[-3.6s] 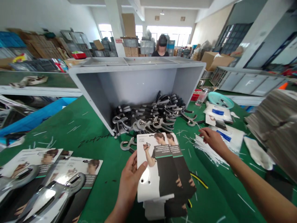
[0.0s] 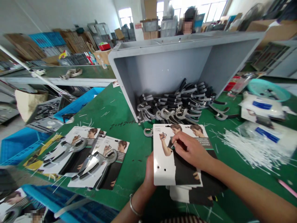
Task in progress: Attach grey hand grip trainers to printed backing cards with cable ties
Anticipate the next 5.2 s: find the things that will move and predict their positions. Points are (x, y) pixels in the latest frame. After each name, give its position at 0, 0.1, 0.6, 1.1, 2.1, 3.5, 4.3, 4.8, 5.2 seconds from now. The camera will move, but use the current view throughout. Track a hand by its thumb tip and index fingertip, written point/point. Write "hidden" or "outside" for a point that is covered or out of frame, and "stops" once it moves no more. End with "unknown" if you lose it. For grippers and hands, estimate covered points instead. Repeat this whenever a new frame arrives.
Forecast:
printed backing card: hidden (175, 154) (179, 148) (173, 143) (177, 146) (193, 156) (194, 157) (183, 154) (184, 162)
white cable tie: (174, 145) (176, 144) hidden hidden (192, 144) hidden hidden hidden hidden
white cable tie: hidden hidden hidden hidden hidden hidden hidden (244, 138) (186, 130)
right hand: (177, 144)/(174, 144) (179, 142)/(176, 142) (188, 144)/(180, 145) (185, 146)/(178, 142) (202, 142)/(200, 143) (195, 141)/(192, 139) (233, 156)/(231, 155) (243, 139)/(238, 142) (181, 131)/(180, 132)

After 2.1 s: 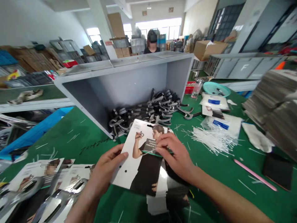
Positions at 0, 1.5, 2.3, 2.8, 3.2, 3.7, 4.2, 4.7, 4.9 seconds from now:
printed backing card: (139, 158) (162, 162) (162, 163) (149, 163) (152, 171) (152, 175) stops
white cable tie: hidden hidden hidden (197, 133) (146, 140) (147, 145) (146, 150) (149, 160) (146, 166)
left hand: (129, 153)/(129, 145) (143, 165)/(143, 157) (149, 173)/(146, 172) (126, 159)/(128, 159) (132, 153)/(135, 157) (126, 169)/(130, 165) (130, 165)/(133, 160) (134, 165)/(134, 160) (135, 166)/(134, 160)
right hand: (159, 149)/(158, 150) (168, 145)/(166, 143) (200, 149)/(199, 148) (196, 135)/(195, 138) (141, 142)/(143, 143) (141, 148)/(138, 148) (139, 152)/(137, 151) (140, 155)/(139, 161) (139, 158)/(138, 161)

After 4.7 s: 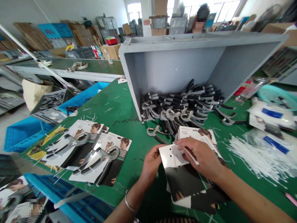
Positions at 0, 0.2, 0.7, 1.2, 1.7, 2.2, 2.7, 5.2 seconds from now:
printed backing card: (187, 170) (186, 170) (188, 174) (188, 174) (189, 176) (188, 176) (188, 174) (194, 158)
white cable tie: (190, 155) (184, 159) hidden hidden hidden hidden hidden hidden
left hand: (168, 153)/(167, 148) (169, 155)/(167, 148) (166, 164)/(166, 165) (169, 162)/(171, 156) (172, 164)/(171, 159) (173, 166)/(172, 160) (173, 165)/(163, 150) (181, 168)/(174, 156)
right hand: (181, 147)/(177, 152) (179, 149)/(174, 151) (177, 149)/(175, 150) (173, 151)/(171, 152) (176, 154)/(170, 158) (173, 164)/(169, 157) (172, 161)/(171, 159) unknown

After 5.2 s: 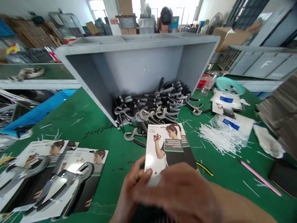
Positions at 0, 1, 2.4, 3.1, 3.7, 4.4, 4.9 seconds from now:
grey hand grip trainer: hidden (172, 132) (172, 156) stops
left hand: (151, 168)/(149, 156) (156, 143)/(149, 120) (170, 146)/(172, 145) (169, 146)/(171, 146) (169, 145)/(171, 146) (171, 148)/(173, 148) (170, 147)/(173, 148)

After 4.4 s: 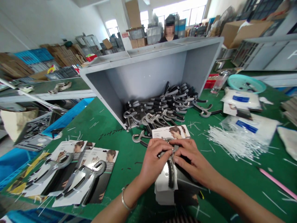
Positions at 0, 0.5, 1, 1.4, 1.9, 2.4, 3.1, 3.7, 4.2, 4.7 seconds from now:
grey hand grip trainer: (174, 159) (174, 159) (170, 153) (171, 152) (171, 158) (169, 156) (166, 159) (169, 161) (171, 160) (174, 159)
left hand: (172, 150)/(175, 150) (171, 149)/(173, 150) (181, 170)/(184, 172) (182, 172)/(183, 171) (169, 183)/(164, 171) (161, 178)/(163, 170) (162, 183)/(163, 175) (165, 185)/(163, 175) (157, 174)/(159, 173) (161, 173)/(163, 172)
right hand: (175, 157)/(174, 161) (174, 152)/(174, 156) (176, 148)/(171, 141) (176, 147)/(171, 141) (179, 179)/(180, 180) (176, 173)/(176, 175) (175, 184)/(169, 186) (181, 190)/(181, 193) (182, 180)/(181, 181) (182, 183)/(183, 186)

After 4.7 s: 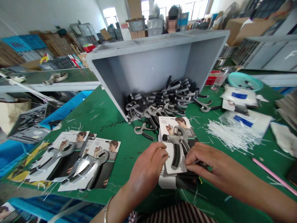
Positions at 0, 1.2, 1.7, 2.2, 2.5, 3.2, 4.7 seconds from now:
right hand: (187, 165)/(187, 167) (182, 159)/(181, 161) (176, 158)/(177, 161) (176, 159)/(177, 162) (177, 159)/(178, 163) (178, 157)/(178, 160) (173, 159)/(174, 163)

